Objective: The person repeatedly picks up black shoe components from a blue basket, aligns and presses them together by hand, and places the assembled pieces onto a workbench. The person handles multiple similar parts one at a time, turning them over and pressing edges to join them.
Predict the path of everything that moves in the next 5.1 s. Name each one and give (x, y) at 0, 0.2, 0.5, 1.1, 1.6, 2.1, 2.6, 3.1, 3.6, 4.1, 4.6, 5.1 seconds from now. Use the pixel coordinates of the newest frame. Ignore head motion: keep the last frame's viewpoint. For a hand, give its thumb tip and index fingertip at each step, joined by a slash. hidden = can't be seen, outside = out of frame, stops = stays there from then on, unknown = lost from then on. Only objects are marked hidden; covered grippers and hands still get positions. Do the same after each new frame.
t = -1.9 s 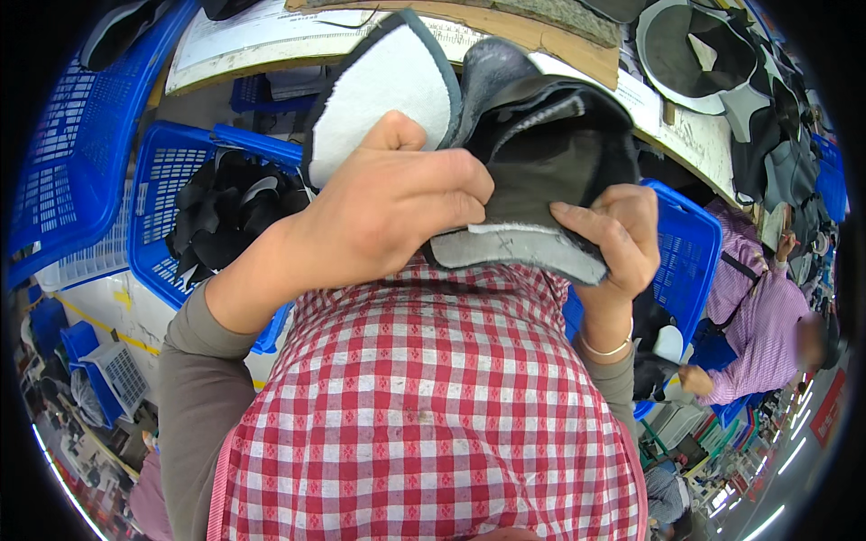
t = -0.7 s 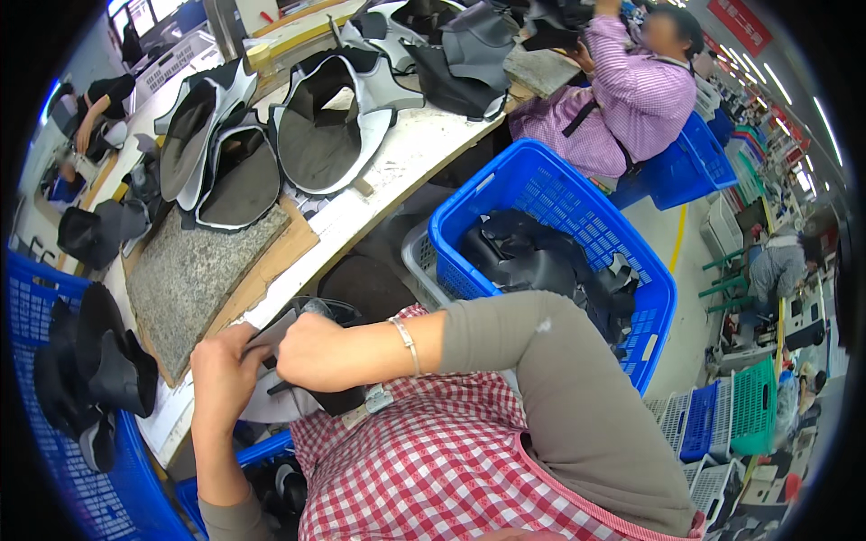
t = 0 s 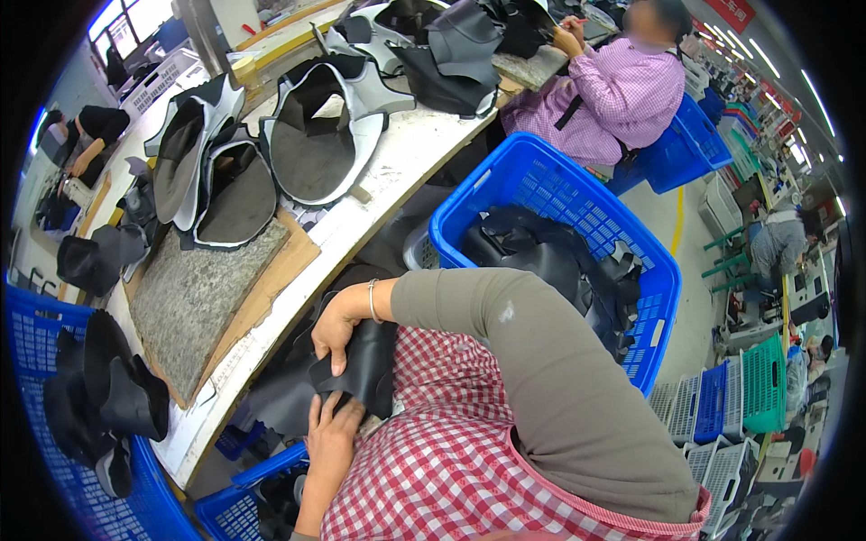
black shoe upper: (338, 376) (346, 382) (347, 391) (340, 385) (340, 387) (338, 384) (344, 381) (344, 386) (339, 389) (342, 385) (344, 382) (347, 378)
left hand: (351, 424)/(360, 406) (316, 405)/(317, 402) (320, 386)/(318, 379) (328, 388)/(329, 373) (328, 386)/(329, 372) (334, 388)/(332, 384) (348, 389)/(348, 380) (349, 386)/(342, 363) (319, 365)/(328, 356) (328, 357)/(331, 350) (325, 361)/(332, 352) (345, 377)/(338, 356)
right hand: (340, 377)/(338, 370) (344, 391)/(333, 376) (342, 395)/(331, 385) (346, 374)/(338, 359) (343, 370)/(336, 350) (338, 355)/(331, 331) (355, 365)/(350, 342) (357, 362)/(358, 342) (357, 352)/(359, 340) (355, 353)/(354, 343) (351, 352)/(353, 342) (352, 354)/(347, 326)

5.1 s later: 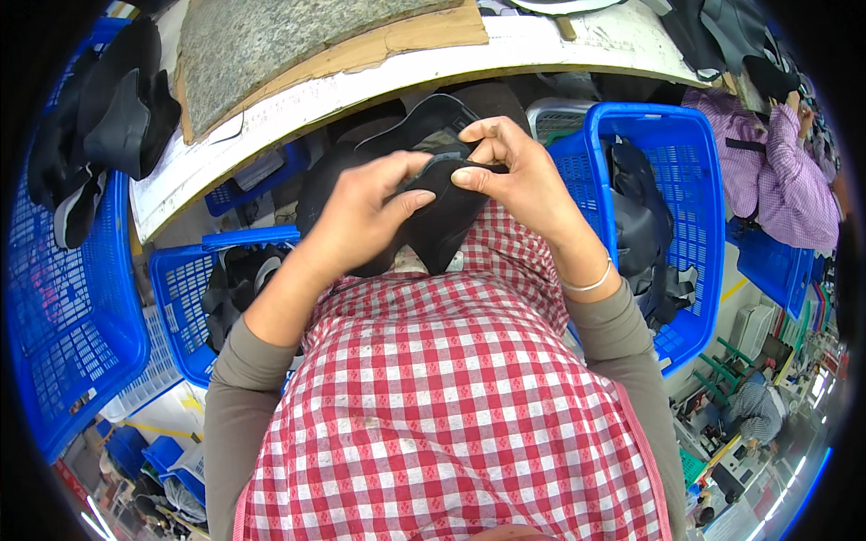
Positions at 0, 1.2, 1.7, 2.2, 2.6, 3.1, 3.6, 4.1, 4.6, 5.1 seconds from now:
black shoe upper: (426, 196) (424, 195) (397, 211) (396, 209) (414, 207) (414, 201) outside outside outside (242, 8)
hammer with wooden handle: (566, 27) (566, 27) (566, 27) (566, 27) (566, 27) (566, 27) (566, 27) (596, 16) (625, 8) (652, 2)
left hand: (427, 194)/(433, 165) (431, 177)/(431, 166) (435, 171)/(433, 169) (414, 159)/(419, 164) (414, 170)/(411, 162) (405, 214)/(402, 195) unknown
right hand: (452, 174)/(464, 139) (447, 171)/(465, 164) (425, 196)/(444, 159) (413, 194)/(437, 161) (418, 184)/(428, 160) (438, 209)/(430, 174) outside (552, 33)/(558, 7) (576, 14)/outside (623, 37)/(604, 23)

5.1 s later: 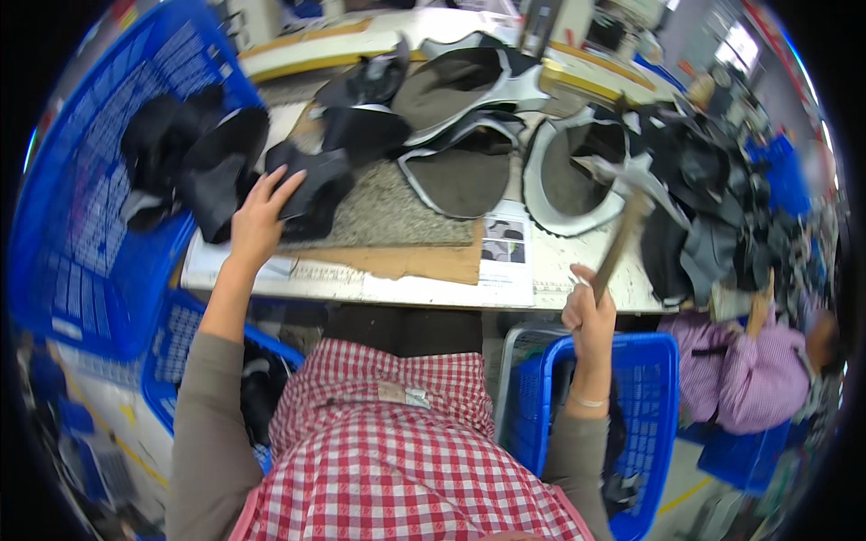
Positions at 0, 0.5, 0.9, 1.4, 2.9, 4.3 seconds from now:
black shoe upper: (325, 169) (337, 170) (331, 173) (333, 170) (368, 177) (307, 81)
hammer with wooden handle: (620, 241) (480, 248) (352, 197) (385, 168) (418, 225) (415, 240)
left hand: (274, 213)/(302, 173) (310, 184)/(321, 158) (323, 166)/(326, 153) (321, 168)/(325, 155) (351, 187)/(386, 154) (294, 49)/(269, 28)
right hand: (580, 280)/(572, 264) (479, 280)/(488, 278) (353, 213)/(374, 200) (378, 204)/(400, 198) (413, 251)/(432, 237) (412, 257)/(427, 269)

